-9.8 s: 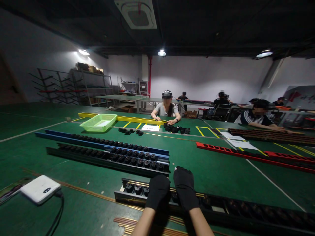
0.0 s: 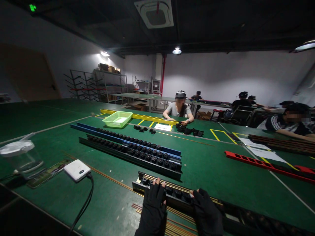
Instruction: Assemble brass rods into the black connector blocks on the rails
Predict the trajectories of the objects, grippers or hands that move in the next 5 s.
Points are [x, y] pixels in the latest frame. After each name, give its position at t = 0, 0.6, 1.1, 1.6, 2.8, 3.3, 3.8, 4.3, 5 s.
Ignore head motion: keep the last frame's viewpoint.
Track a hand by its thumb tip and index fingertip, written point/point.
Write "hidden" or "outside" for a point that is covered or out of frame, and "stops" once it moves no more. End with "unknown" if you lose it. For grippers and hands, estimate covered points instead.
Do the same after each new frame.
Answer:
left hand: [160, 198]/[164, 183] [165, 199]/[166, 185] [164, 196]/[166, 182] [161, 196]/[165, 182] [170, 195]/[170, 180] [170, 193]/[170, 180] [170, 195]/[171, 180] [176, 200]/[172, 181] [174, 198]/[171, 180]

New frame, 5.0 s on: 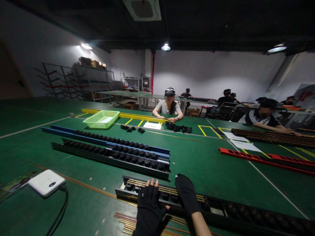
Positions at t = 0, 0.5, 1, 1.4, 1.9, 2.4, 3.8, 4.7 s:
left hand: [162, 201]/[158, 183] [161, 189]/[162, 184] [157, 191]/[162, 185] stops
right hand: [181, 184]/[175, 179] [181, 185]/[174, 179] [175, 176]/[173, 174] [175, 182]/[170, 179] [188, 180]/[185, 180] [185, 181]/[182, 183] [191, 183]/[189, 182] [181, 173]/[181, 171]

